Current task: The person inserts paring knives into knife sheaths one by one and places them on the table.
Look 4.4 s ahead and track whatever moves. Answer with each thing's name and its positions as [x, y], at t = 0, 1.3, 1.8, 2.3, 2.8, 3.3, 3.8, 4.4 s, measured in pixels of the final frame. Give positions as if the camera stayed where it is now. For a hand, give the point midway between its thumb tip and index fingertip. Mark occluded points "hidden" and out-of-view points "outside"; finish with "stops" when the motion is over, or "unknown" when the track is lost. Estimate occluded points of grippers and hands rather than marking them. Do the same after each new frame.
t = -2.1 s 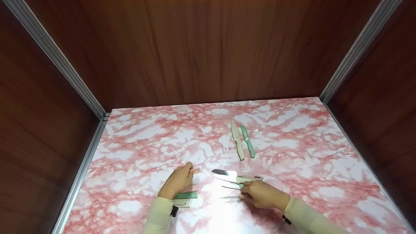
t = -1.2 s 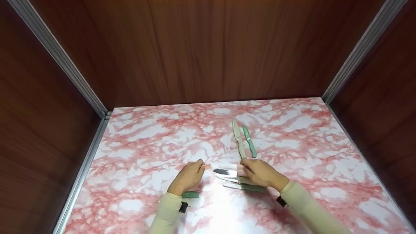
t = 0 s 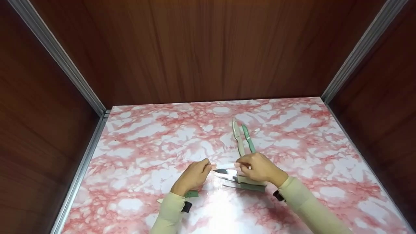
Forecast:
peach paring knife: [237, 165] [234, 167] [233, 167] [232, 168] [231, 167] stops
right hand: [242, 163] [236, 164] stops

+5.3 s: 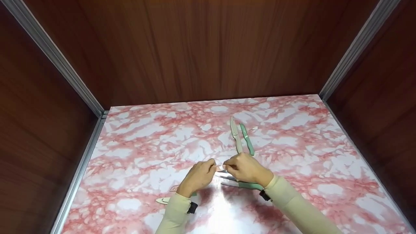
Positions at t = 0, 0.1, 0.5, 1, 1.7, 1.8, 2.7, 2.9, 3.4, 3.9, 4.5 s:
peach paring knife: [224, 167] [224, 168] [224, 169] [233, 163] [243, 152] [246, 149] [262, 137] [263, 137] [262, 137] stops
peach knife sheath: [216, 169] [217, 169] [217, 169] [219, 165] [230, 151] [233, 148] [255, 130] stops
left hand: [218, 166] [219, 167] [220, 167] [212, 165] [197, 170] [194, 172] [185, 176] [184, 177] [184, 177] [186, 180] [186, 180]
right hand: [231, 166] [232, 167] [233, 167] [235, 161] [247, 150] [250, 149] [267, 137] stops

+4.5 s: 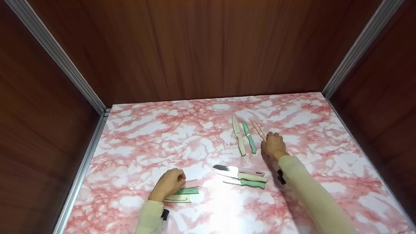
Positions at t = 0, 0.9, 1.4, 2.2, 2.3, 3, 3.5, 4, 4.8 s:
pink wide-blade knife: [238, 170] [238, 170] [238, 170] [238, 170] [238, 170] [238, 170] [238, 169] [239, 168] [242, 160]
pink slotted knife sheath: [188, 184] [188, 184] [188, 184] [188, 178] [188, 176] [189, 171] [190, 172] [189, 172] [196, 168]
left hand: [188, 178] [190, 180] [190, 180] [192, 176] [193, 174] [191, 170] [192, 171] [192, 171] [197, 169]
right hand: [269, 138] [266, 144] [265, 146] [257, 157] [255, 160] [250, 168] [251, 168] [251, 166] [252, 157]

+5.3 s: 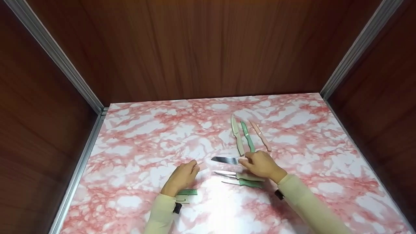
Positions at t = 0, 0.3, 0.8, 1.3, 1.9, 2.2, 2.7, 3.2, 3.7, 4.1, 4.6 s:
pink wide-blade knife: [239, 161] [237, 162] [236, 164] [236, 164] [236, 166] [235, 167] [235, 168] [234, 169] stops
pink slotted knife sheath: [199, 167] [200, 168] [201, 168] [201, 168] [201, 169] [201, 170] [204, 171] [205, 171] [207, 172] [207, 172] [210, 173]
left hand: [200, 167] [202, 168] [203, 168] [202, 168] [201, 169] [201, 169] [205, 170] [206, 171] [207, 171] [209, 171] [212, 172]
right hand: [246, 160] [244, 161] [244, 162] [244, 163] [244, 164] [244, 165] [244, 166] [243, 167] [242, 168] stops

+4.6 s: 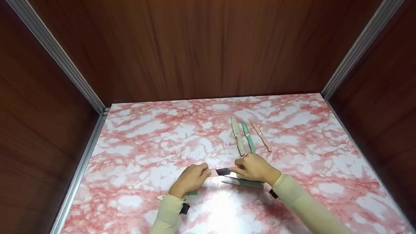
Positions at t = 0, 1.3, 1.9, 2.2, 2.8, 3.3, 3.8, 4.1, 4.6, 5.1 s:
pink wide-blade knife: [231, 170] [228, 170] [227, 170] [226, 170] [225, 170] [224, 170] [224, 169] [225, 165] [241, 153] [262, 138]
pink slotted knife sheath: [211, 173] [213, 172] [214, 172] [214, 172] [215, 172] [215, 172] [216, 171] [214, 167] [223, 153] [249, 135]
left hand: [212, 172] [213, 171] [214, 171] [215, 171] [215, 171] [216, 171] [218, 170] [214, 167] [195, 166] [188, 176]
right hand: [240, 168] [238, 168] [236, 168] [235, 168] [234, 168] [233, 168] [233, 167] [233, 163] [247, 151] [268, 139]

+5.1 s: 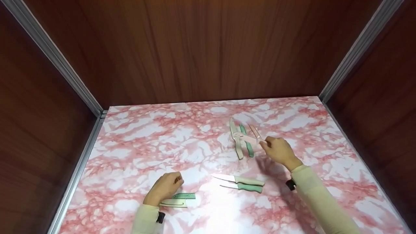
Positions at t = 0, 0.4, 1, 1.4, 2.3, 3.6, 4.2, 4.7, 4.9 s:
pink wide-blade knife: [260, 142] [272, 138] stops
pink slotted knife sheath: [248, 138] [261, 130] [266, 128] stops
green knife sheath: [183, 196] [183, 196] [183, 196] [183, 196] [183, 196] [182, 198] [186, 185] [192, 180] [191, 181]
left hand: [186, 179] [184, 185] [185, 188] [186, 188] [187, 189] [189, 191] [193, 177] [196, 173] [196, 174]
right hand: [266, 143] [277, 136] [279, 137] [276, 138] [278, 139] [255, 162] [248, 177] [248, 187] [248, 186]

